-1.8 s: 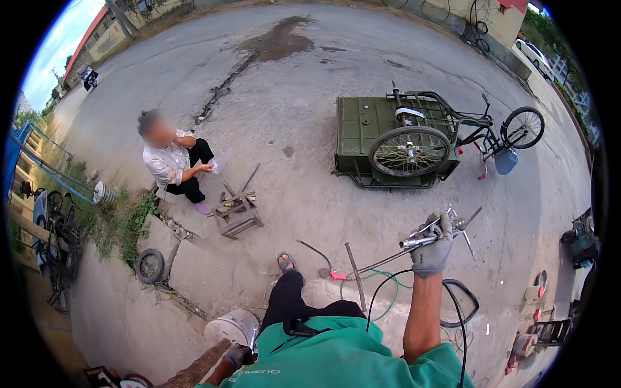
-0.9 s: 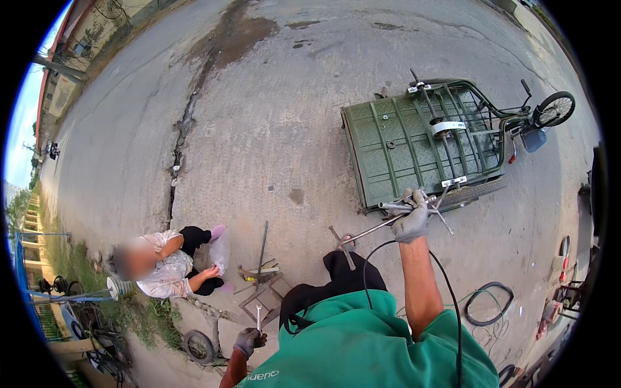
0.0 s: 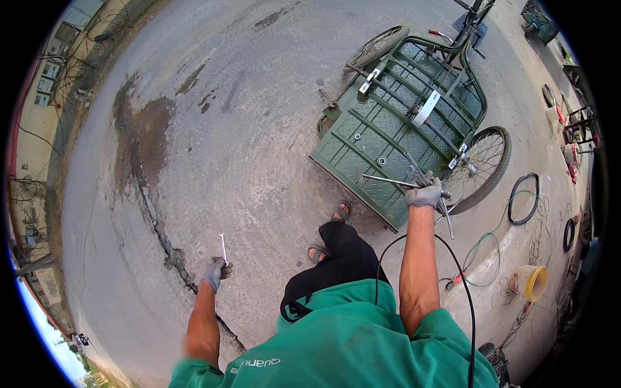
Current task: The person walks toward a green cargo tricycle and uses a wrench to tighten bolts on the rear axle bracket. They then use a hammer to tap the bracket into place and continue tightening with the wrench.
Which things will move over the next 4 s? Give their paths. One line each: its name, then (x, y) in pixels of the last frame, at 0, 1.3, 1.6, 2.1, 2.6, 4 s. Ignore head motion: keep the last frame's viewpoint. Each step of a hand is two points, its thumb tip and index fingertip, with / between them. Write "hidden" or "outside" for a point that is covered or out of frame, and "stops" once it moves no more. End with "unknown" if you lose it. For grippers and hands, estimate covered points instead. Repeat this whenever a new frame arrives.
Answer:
silver open-end wrench: (224, 250) (336, 109) (344, 100) (348, 102) (351, 101) (352, 92)
bunch of metal wrenches and socket tools: (419, 184) (388, 162) (390, 157) stops
left hand: (222, 259)/(224, 261) (324, 106)/(323, 109) (333, 98)/(332, 101) (341, 100)/(339, 103) (349, 102)/(348, 102) (350, 89)/(352, 91)
right hand: (435, 178)/(430, 170) (396, 163)/(396, 170) (392, 94)/(398, 85) (391, 105)/(392, 108) stops

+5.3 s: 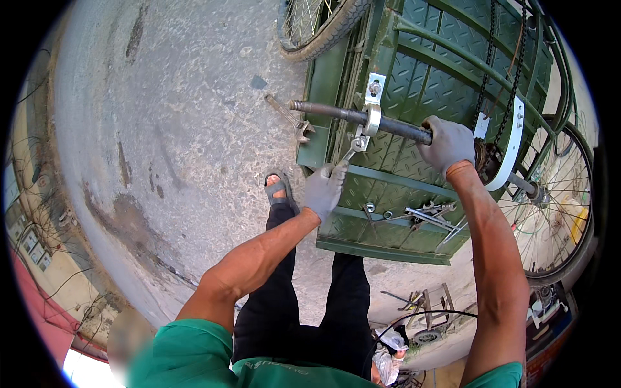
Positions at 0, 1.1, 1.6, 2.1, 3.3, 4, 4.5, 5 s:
silver open-end wrench: (347, 157) (331, 143) (336, 140) (334, 138) (340, 165) (369, 171) (360, 177) (355, 77)
left hand: (345, 163)/(342, 178) (315, 147)/(310, 149) (324, 141)/(320, 144) (323, 140)/(315, 143) (332, 172)/(328, 178) (372, 171)/(381, 177) (353, 187)/(357, 186) (349, 71)/(323, 67)

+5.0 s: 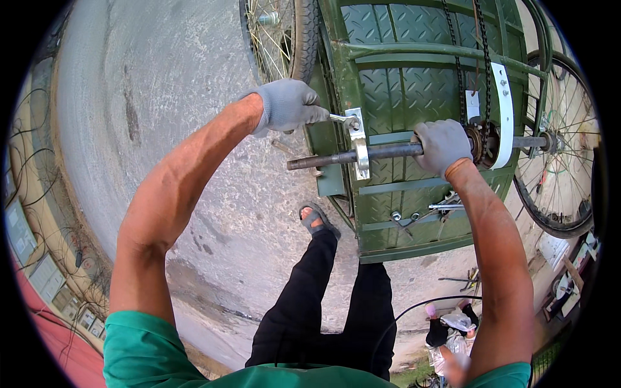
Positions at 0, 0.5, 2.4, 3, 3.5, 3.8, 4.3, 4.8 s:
silver open-end wrench: (334, 117) (333, 112) (300, 92) (349, 101) (349, 99) (342, 103) (332, 110) (333, 114)
left hand: (326, 116)/(304, 119) (332, 106)/(311, 106) (298, 104)/(295, 99) (338, 100)/(342, 87) (340, 100)/(333, 84) (336, 110)/(325, 93) (337, 99)/(326, 109) (330, 119)/(323, 125)
right hand: (419, 144)/(424, 139) (419, 148)/(423, 140) (427, 123)/(431, 122) stops

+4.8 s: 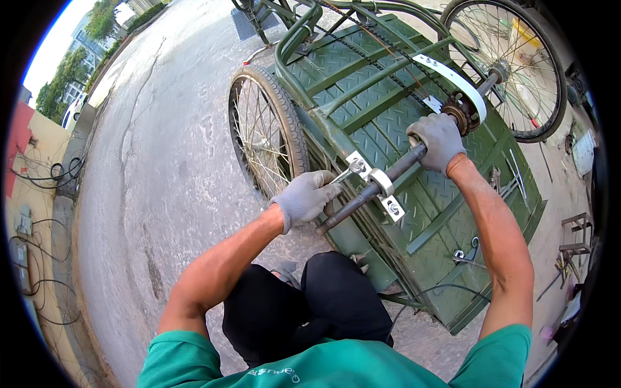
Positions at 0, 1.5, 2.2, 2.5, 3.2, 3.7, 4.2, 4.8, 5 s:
silver open-end wrench: (339, 178) (337, 148) (333, 177) (325, 168) (334, 157) (336, 180) (329, 157) (335, 182) (322, 166)
left hand: (338, 182)/(336, 196) (349, 136)/(327, 133) (329, 181)/(321, 193) (316, 171)/(309, 181) (329, 157)/(310, 154) (326, 181)/(323, 196) (324, 154)/(305, 156) (328, 179)/(329, 200) (313, 166)/(306, 185)
right hand: (414, 140)/(415, 135) (375, 167)/(357, 152) stops

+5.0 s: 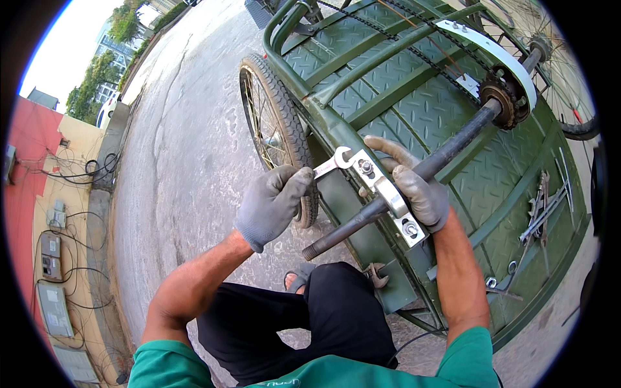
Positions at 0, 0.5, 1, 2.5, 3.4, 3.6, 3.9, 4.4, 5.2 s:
silver open-end wrench: (321, 170) (339, 153) (339, 185) (338, 160) (334, 157) (341, 157) (337, 192) (318, 183) (340, 292)
left hand: (308, 171)/(303, 193) (332, 148)/(314, 144) (325, 183)/(327, 207) (336, 150)/(320, 155) (330, 152)/(308, 157) (338, 156)/(322, 148) (331, 192)/(327, 214) (305, 180)/(298, 203) (329, 253)/(329, 264)

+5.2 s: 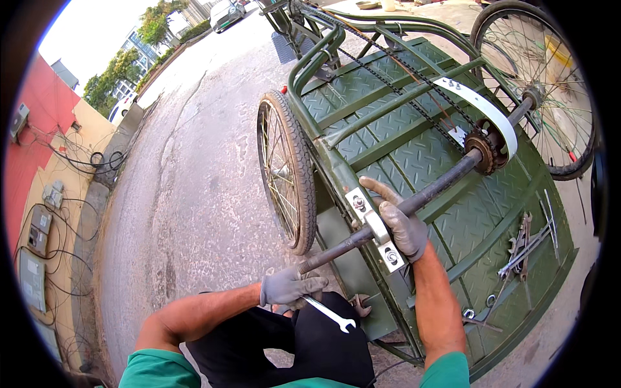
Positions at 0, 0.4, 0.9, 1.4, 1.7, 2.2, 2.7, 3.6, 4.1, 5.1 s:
silver open-end wrench: (326, 310) (293, 207) (333, 186) (336, 219) (324, 210) (338, 187) (341, 221) (350, 178) (355, 175) (338, 218)
left hand: (321, 274)/(319, 285) (276, 201)/(274, 210) (324, 177)/(313, 179) (324, 220)/(326, 245) (311, 211)/(312, 235) (339, 181)/(316, 185) (330, 225)/(330, 246) (352, 169)/(334, 159) (356, 167)/(343, 148) (334, 216)/(336, 229)

